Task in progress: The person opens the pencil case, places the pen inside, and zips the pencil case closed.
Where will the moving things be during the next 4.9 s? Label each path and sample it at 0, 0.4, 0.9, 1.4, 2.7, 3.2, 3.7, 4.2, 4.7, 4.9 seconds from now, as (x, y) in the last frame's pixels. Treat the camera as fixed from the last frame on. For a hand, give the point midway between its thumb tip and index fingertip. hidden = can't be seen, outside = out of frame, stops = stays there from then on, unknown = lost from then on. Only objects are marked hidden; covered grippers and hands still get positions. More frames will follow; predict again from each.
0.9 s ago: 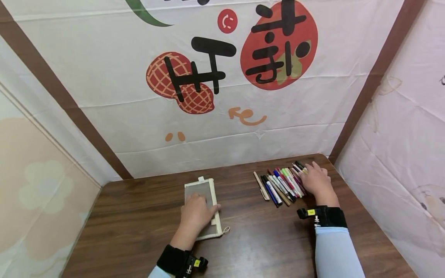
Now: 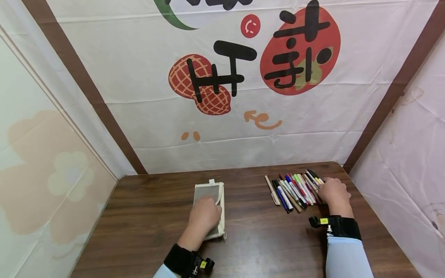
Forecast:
cream mesh pencil case: (210, 208) (213, 209) (215, 201) (217, 200) stops
white pen with black cap: hidden (320, 182) (327, 180) (327, 174) (251, 168) (230, 186) (221, 195) (213, 196) stops
left hand: (206, 208) (203, 202) (200, 193) stops
right hand: (313, 181) (315, 186) (321, 184) (319, 176) (244, 164) (222, 177) (215, 185) (234, 176) (264, 164) (277, 163)

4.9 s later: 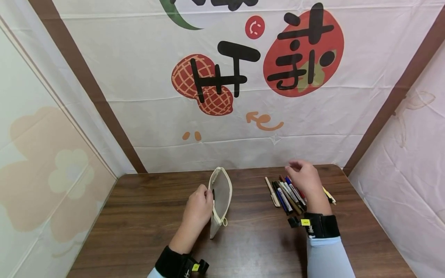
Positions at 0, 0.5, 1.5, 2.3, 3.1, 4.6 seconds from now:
yellow pen with black cap: (325, 192) (325, 192) (325, 192) (321, 183) (321, 179) (280, 163)
right hand: (278, 165) (300, 173) (311, 187) (314, 190) (315, 181) (277, 153)

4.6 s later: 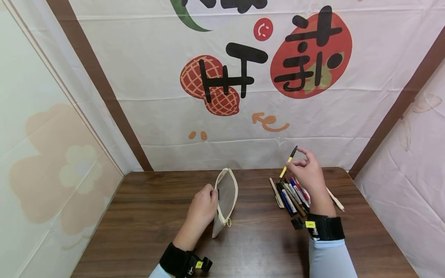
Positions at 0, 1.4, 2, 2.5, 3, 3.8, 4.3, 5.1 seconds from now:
yellow pen with black cap: (288, 163) (231, 192) (222, 201) stops
cream pen: (334, 198) (334, 198) (334, 198) (334, 198) (334, 198) (334, 198) (334, 198) (324, 186)
right hand: (283, 154) (222, 183) (231, 181) (264, 167) (290, 165) (315, 179) (317, 191) (315, 191)

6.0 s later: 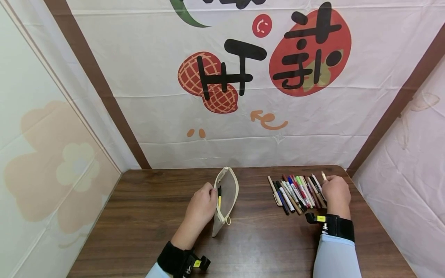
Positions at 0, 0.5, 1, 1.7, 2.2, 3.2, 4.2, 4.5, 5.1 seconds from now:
cream pen: (325, 178) (314, 171) (297, 171) (253, 172) (231, 187) (220, 201) stops
right hand: (317, 179) (306, 168) (291, 161) (249, 163) (226, 178) (248, 170) (289, 170) (299, 173) (313, 180)

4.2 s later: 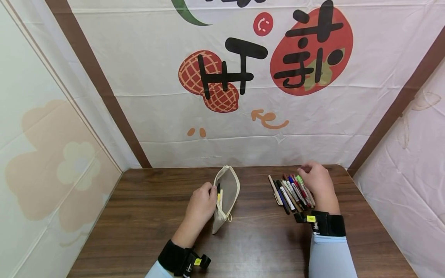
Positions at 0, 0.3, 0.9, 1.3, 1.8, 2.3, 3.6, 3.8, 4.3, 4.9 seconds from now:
pale pink pen: (319, 184) (319, 184) (319, 184) (319, 184) (318, 182) (319, 181) (290, 167) (280, 167) (252, 170) (229, 186)
right hand: (290, 169) (300, 172) (314, 180) (311, 185) (309, 188) (311, 187) (283, 159) (273, 158) (248, 161) (224, 179)

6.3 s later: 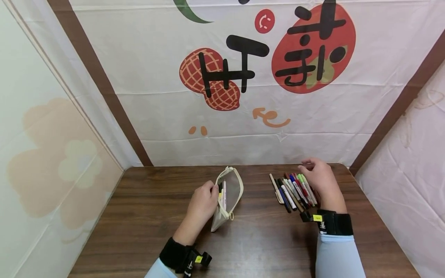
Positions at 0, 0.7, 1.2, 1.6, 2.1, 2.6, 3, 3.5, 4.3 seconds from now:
black marker: (321, 188) (321, 188) (321, 188) (321, 188) (321, 182) (326, 179) (323, 171) (302, 166) (270, 163)
right hand: (290, 165) (313, 179) (309, 185) (309, 187) (310, 186) (312, 184) (309, 174) (292, 161) (261, 157)

